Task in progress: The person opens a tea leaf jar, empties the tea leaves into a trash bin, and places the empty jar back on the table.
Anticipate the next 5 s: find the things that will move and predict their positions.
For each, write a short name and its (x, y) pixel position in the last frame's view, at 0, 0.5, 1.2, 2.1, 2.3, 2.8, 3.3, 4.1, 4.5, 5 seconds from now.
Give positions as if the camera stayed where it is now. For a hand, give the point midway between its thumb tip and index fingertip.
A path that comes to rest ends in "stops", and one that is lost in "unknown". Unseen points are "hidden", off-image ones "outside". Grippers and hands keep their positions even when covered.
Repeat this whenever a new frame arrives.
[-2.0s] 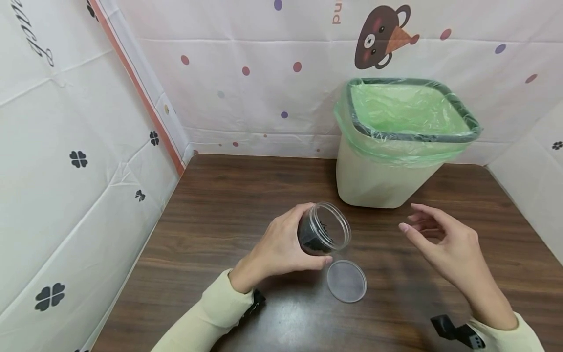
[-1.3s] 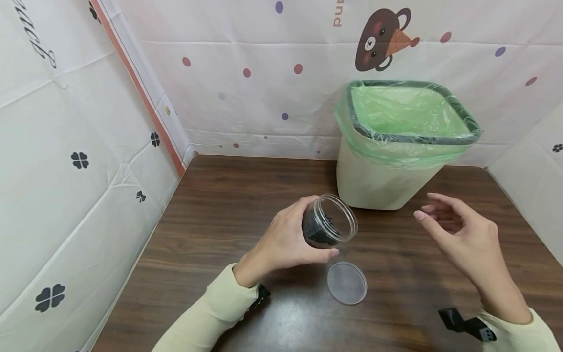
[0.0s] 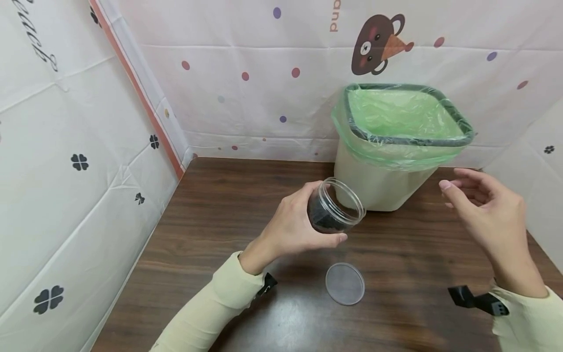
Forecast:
clear plastic tea jar: (335, 206) (336, 200) (339, 186) (345, 172) (345, 172) (345, 171) (346, 160) (345, 156) (343, 158) (341, 159)
left hand: (339, 212) (342, 205) (344, 192) (350, 178) (350, 177) (351, 177) (350, 167) stops
right hand: (454, 178) (467, 162) (482, 146) (488, 134) (489, 128) (490, 119) (483, 116) (474, 115) (469, 116) (465, 117)

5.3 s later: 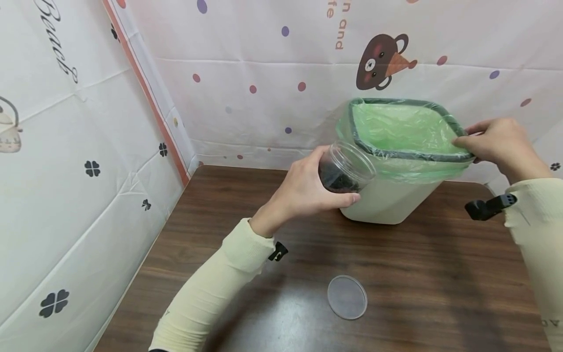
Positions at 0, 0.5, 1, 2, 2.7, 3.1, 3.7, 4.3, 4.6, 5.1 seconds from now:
clear plastic tea jar: (347, 168) (349, 160) (352, 153) (353, 139) (352, 132) (354, 128) (357, 125) (359, 118) (363, 117) (368, 112)
left hand: (351, 175) (355, 166) (357, 158) (357, 143) (355, 140) (355, 132) (356, 129) (358, 122) (361, 122) (369, 114)

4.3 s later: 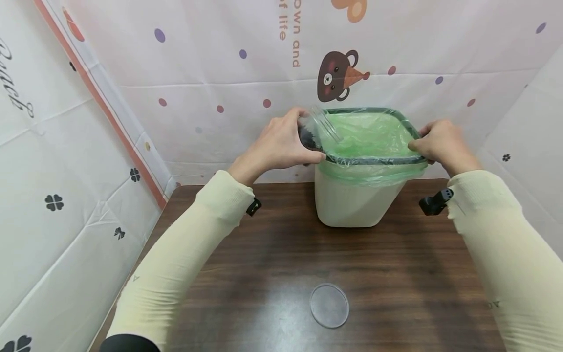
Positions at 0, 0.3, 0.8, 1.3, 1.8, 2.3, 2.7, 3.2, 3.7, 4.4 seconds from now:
clear plastic tea jar: (318, 130) (321, 129) (326, 124) (329, 122) (330, 121) (335, 123) (337, 124) stops
left hand: (318, 134) (320, 134) (327, 126) (324, 124) (328, 122) (334, 119) (339, 119) (337, 121) (337, 121) (342, 121)

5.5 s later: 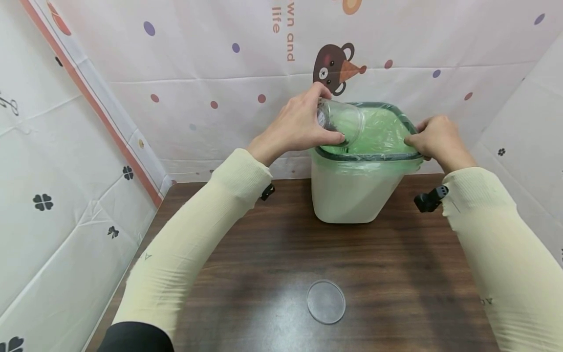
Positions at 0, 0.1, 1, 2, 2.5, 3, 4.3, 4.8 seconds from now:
clear plastic tea jar: (340, 120) (340, 120) (342, 121) (345, 120) (346, 119) (347, 120) (347, 121) (353, 115)
left hand: (340, 116) (341, 116) (344, 116) (353, 111) (351, 108) (353, 115) (365, 115) (369, 105)

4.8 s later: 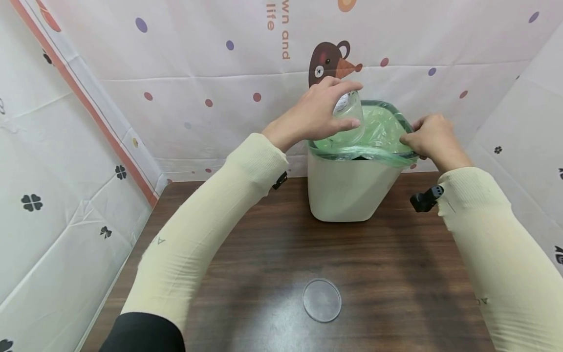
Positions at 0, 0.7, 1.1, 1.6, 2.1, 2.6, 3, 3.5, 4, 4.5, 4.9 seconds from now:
clear plastic tea jar: (348, 113) (351, 113) (347, 110) (341, 110) (332, 114) (323, 121) (314, 126) (306, 134) (301, 143) (297, 153) (293, 161)
left hand: (364, 104) (356, 108) (345, 104) (337, 107) (330, 113) (322, 122) (316, 127) (312, 132) (305, 141) (299, 148) (294, 158)

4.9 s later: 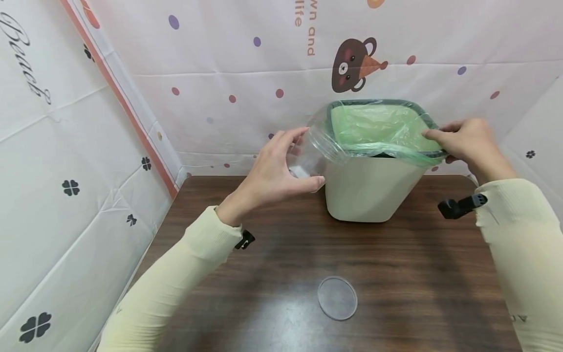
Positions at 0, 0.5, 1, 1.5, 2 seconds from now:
clear plastic tea jar: (316, 156) (311, 167) (304, 180) (303, 190) (300, 200)
left hand: (318, 153) (313, 164) (304, 177) (302, 188) (299, 198)

